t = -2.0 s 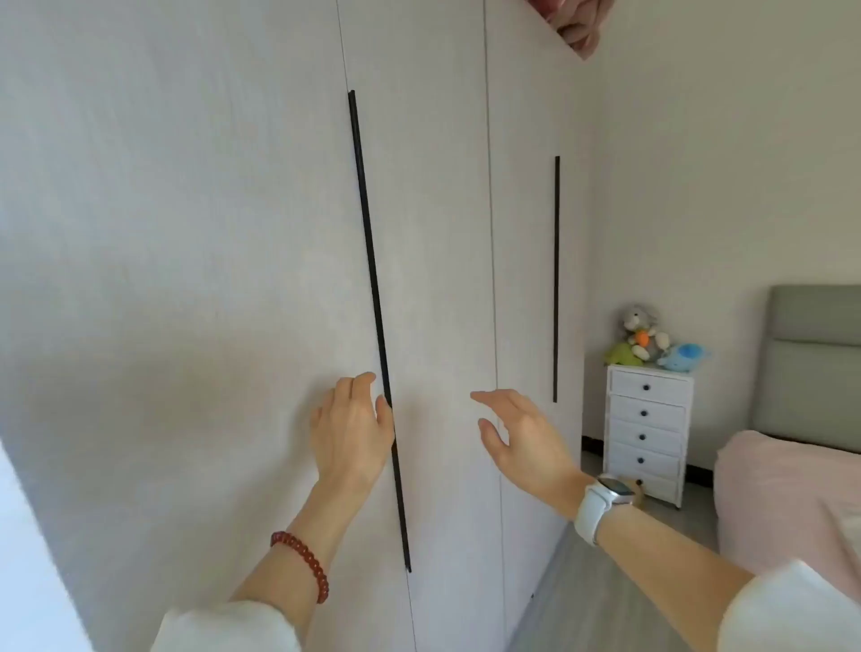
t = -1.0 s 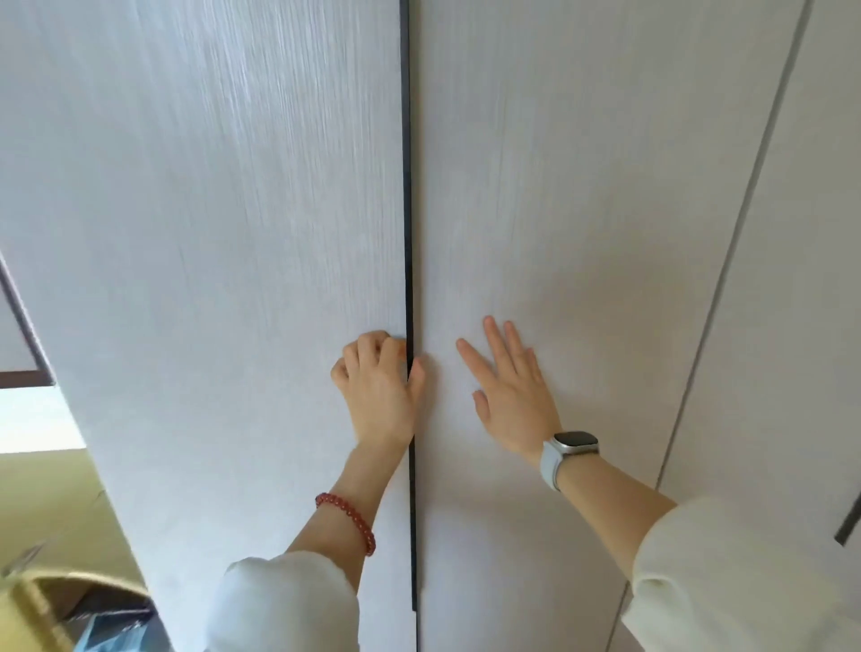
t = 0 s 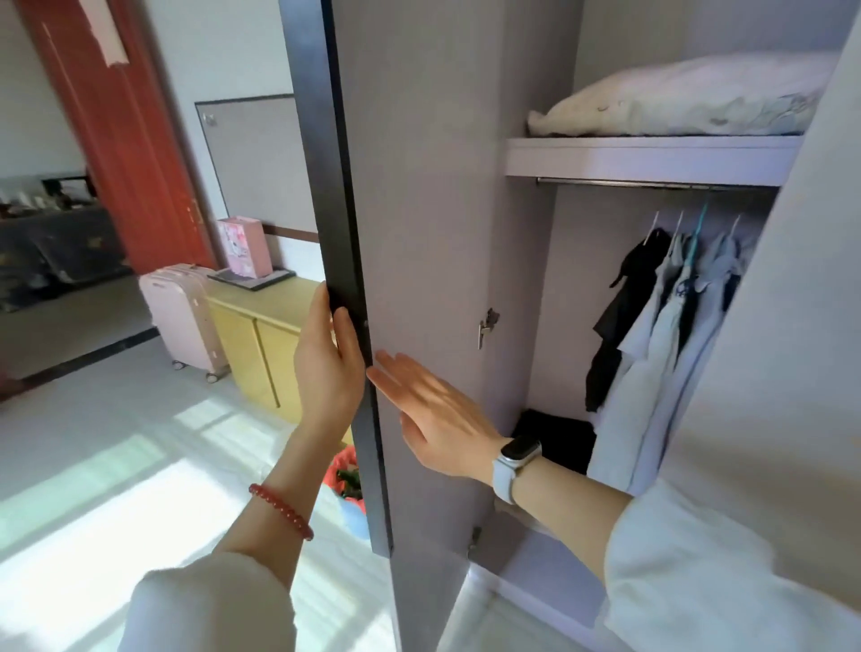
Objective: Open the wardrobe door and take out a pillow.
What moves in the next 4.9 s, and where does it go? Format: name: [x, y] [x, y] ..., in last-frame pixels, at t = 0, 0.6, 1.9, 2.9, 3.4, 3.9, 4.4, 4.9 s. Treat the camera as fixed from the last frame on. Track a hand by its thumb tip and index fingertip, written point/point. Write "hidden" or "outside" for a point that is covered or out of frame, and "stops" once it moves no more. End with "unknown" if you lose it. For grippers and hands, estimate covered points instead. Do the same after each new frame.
wardrobe door with long black handle: [417, 296] [399, 276] stops
plain wardrobe door: [780, 376] [780, 376] outside outside stops
pale pink pillow with strawberry patch: [700, 101] [700, 101] [700, 101] [700, 101] [768, 106] [737, 136] [695, 168] [718, 178]
left hand: [336, 307]/[341, 285] [479, 358]/[482, 330] outside [842, 129]/outside [713, 115]/[726, 88] [676, 183]/[690, 146] [774, 64]/outside [809, 18]/[770, 51]
right hand: [405, 407]/[375, 362] [558, 369]/[539, 358] outside outside [811, 109]/[848, 71] [767, 212]/[810, 167] [783, 127]/[816, 76] [827, 101]/[855, 60]

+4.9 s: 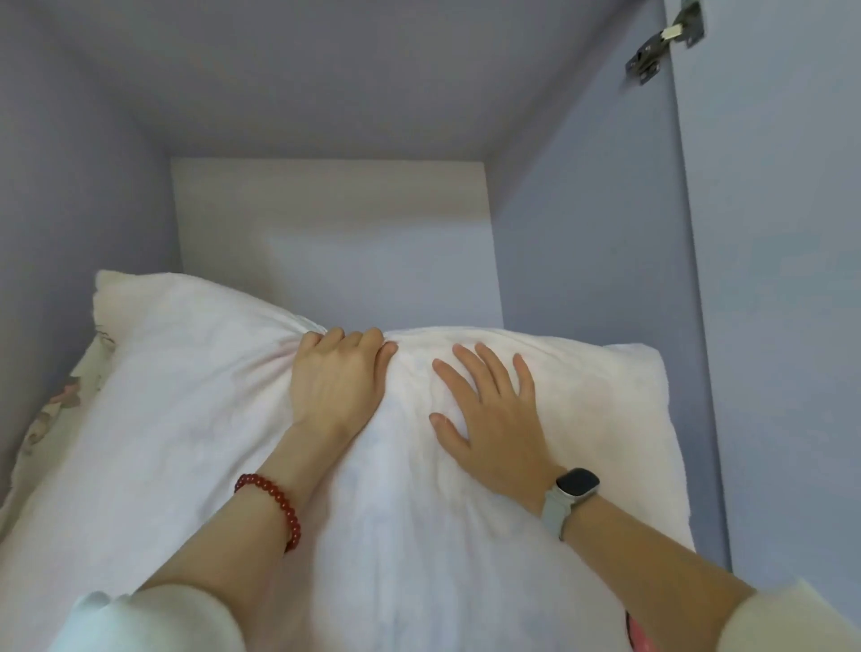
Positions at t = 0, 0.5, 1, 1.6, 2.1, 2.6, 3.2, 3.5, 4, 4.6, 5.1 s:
plain wardrobe door: [780, 309] [780, 309] outside [727, 529] outside stops
pale pink pillow with strawberry patch: [377, 477] outside hidden hidden hidden hidden hidden hidden hidden hidden hidden
left hand: [386, 339]/[367, 365] outside unknown
right hand: [438, 413]/[439, 370] outside outside outside unknown

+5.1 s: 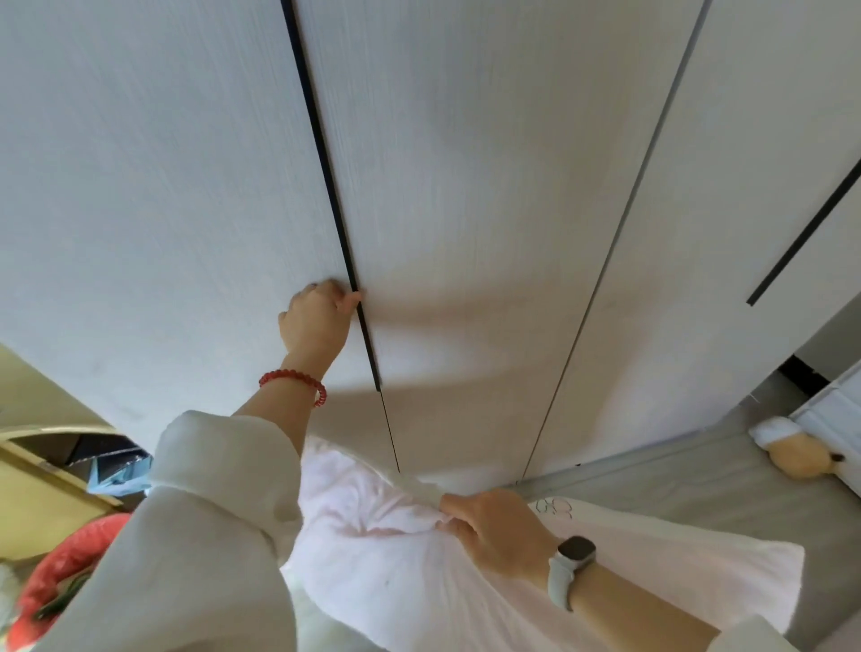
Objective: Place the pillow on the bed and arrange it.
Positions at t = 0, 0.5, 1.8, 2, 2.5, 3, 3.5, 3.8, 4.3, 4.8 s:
wardrobe door with long black handle: [161, 229] [145, 306] hidden hidden hidden hidden hidden hidden hidden hidden
pale pink pillow with strawberry patch: [538, 585] [347, 572] hidden hidden hidden hidden hidden hidden hidden hidden
left hand: [357, 290]/[343, 298] [212, 600]/[210, 530] unknown
right hand: [442, 511]/[447, 517] [245, 553]/[251, 554] unknown

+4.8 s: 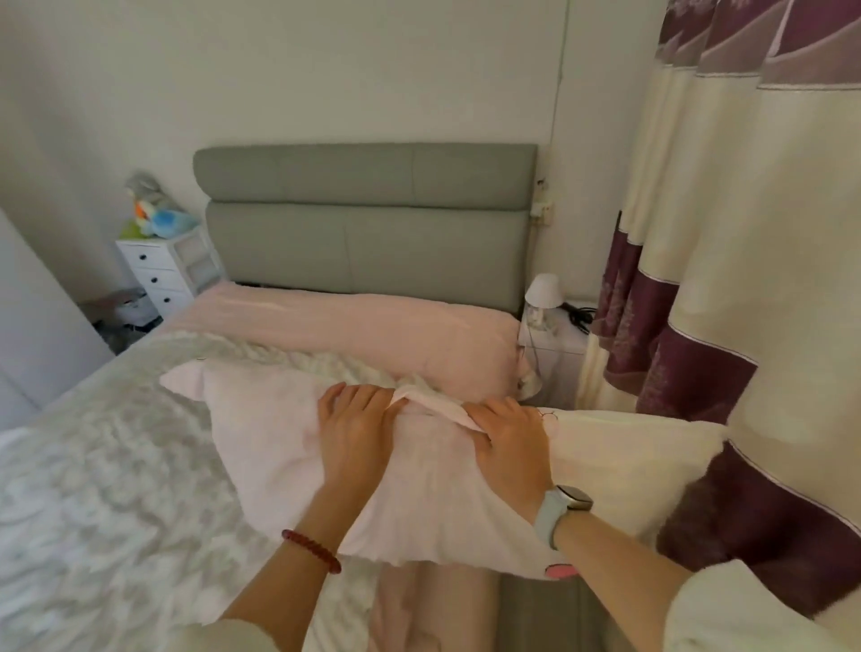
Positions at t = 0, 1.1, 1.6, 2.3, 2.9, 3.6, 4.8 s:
pale pink pillow with strawberry patch: [430, 477] [405, 283] [400, 314] [406, 308] [411, 307] [415, 306] hidden
left hand: [387, 395]/[384, 406] [387, 249]/[384, 244] [399, 324]/[373, 335] [389, 318]/[372, 314] [423, 321]/[403, 334] [453, 320]/[431, 318] outside
right hand: [475, 431]/[463, 417] [423, 251]/[415, 246] [424, 296]/[419, 292] [413, 285]/[412, 281] [453, 292]/[461, 294] [462, 306]/[457, 296] [407, 600]/[398, 618]

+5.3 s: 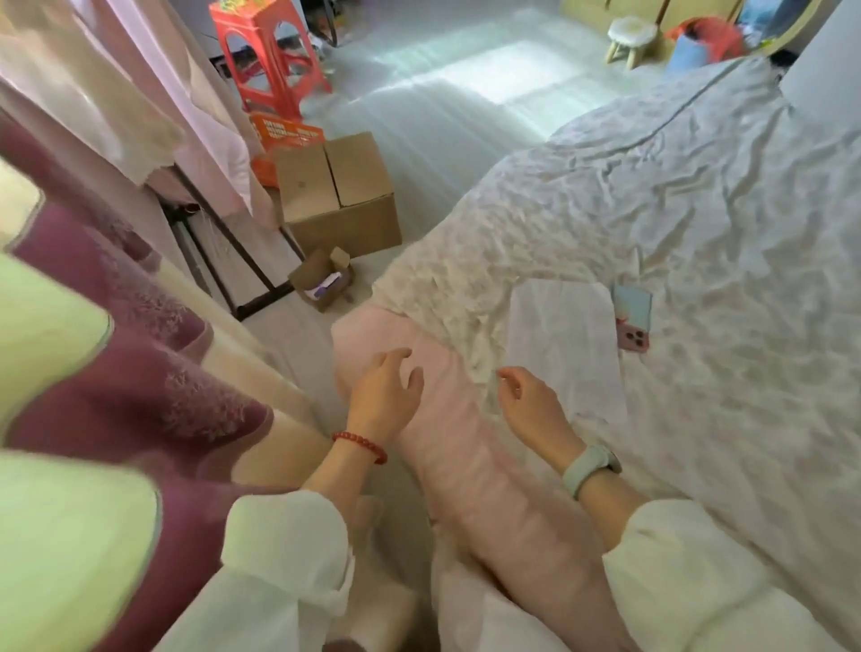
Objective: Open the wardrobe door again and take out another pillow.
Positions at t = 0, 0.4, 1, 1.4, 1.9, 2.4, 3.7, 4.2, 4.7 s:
left hand: [418, 366]/[406, 347] [309, 206]/[305, 199] [305, 78]/[312, 78] outside outside outside outside outside outside
right hand: [502, 380]/[494, 368] [379, 212]/[378, 209] [355, 89]/[361, 91] [451, 19]/[458, 22] outside outside outside outside outside

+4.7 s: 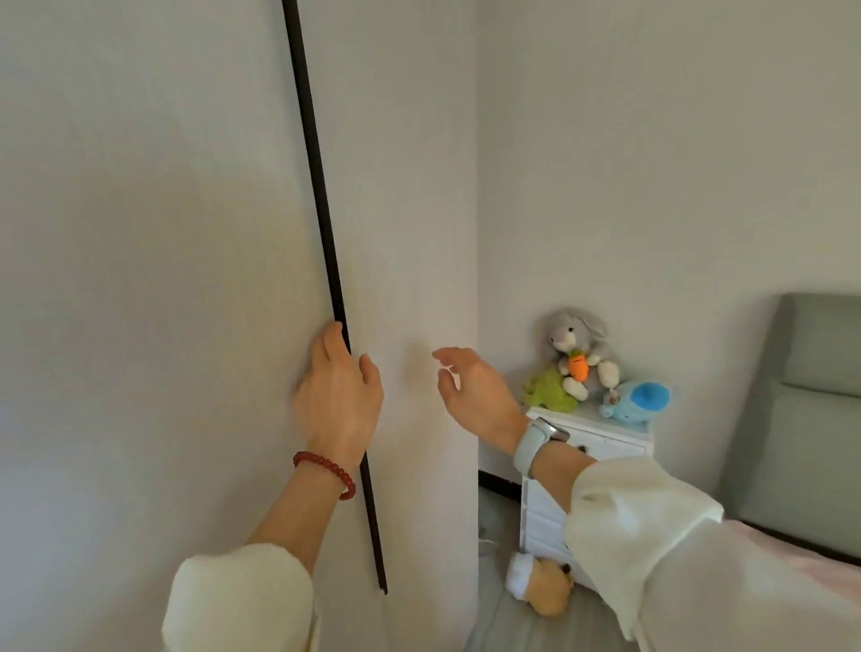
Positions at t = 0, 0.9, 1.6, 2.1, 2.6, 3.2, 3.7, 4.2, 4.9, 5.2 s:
wardrobe door with long black handle: [175, 323] [297, 459] hidden hidden hidden hidden hidden hidden hidden hidden
plain wardrobe door: [410, 296] [410, 296] [410, 296] [410, 296] [401, 201] [577, 256] [587, 213] outside stops
left hand: [361, 355]/[334, 326] [473, 412]/[464, 406] unknown
right hand: [444, 370]/[434, 350] [496, 456]/[450, 417] outside [436, 403]/[409, 395] [423, 304]/[405, 268] [648, 284]/[632, 245] [722, 253]/[730, 217] [525, 182]/[515, 146] [208, 84]/[207, 43] outside/[282, 4]

